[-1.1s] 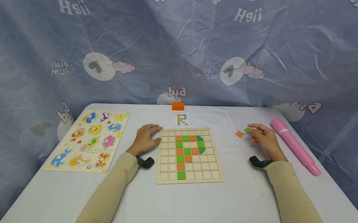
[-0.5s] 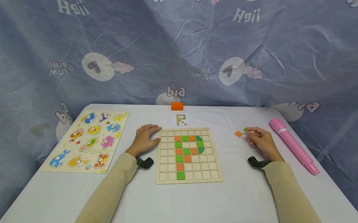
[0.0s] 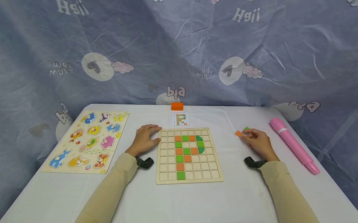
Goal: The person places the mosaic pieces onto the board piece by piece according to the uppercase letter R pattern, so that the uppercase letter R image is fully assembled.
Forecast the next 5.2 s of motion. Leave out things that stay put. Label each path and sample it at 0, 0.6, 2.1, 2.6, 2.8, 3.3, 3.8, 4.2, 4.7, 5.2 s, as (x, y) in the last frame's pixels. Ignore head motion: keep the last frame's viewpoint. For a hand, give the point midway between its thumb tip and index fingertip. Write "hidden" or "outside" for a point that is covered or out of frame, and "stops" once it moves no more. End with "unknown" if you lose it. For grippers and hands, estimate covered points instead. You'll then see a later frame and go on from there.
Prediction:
orange square mosaic tile: (238, 134) (238, 134) (213, 162) (208, 174) stops
right hand: (246, 134) (246, 136) (220, 165) (215, 176) (214, 177) (214, 176) (214, 172) (226, 147) (247, 127) (256, 126)

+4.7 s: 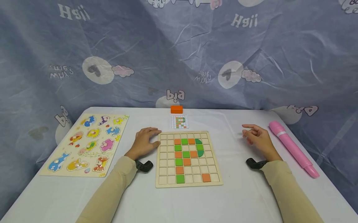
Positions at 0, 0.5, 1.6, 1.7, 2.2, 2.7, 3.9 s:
green square mosaic tile: (246, 133) (246, 133) (246, 133) (245, 133) (230, 135) (210, 146) hidden
right hand: (246, 129) (255, 129) (253, 134) (252, 134) (236, 138) (218, 149) unknown

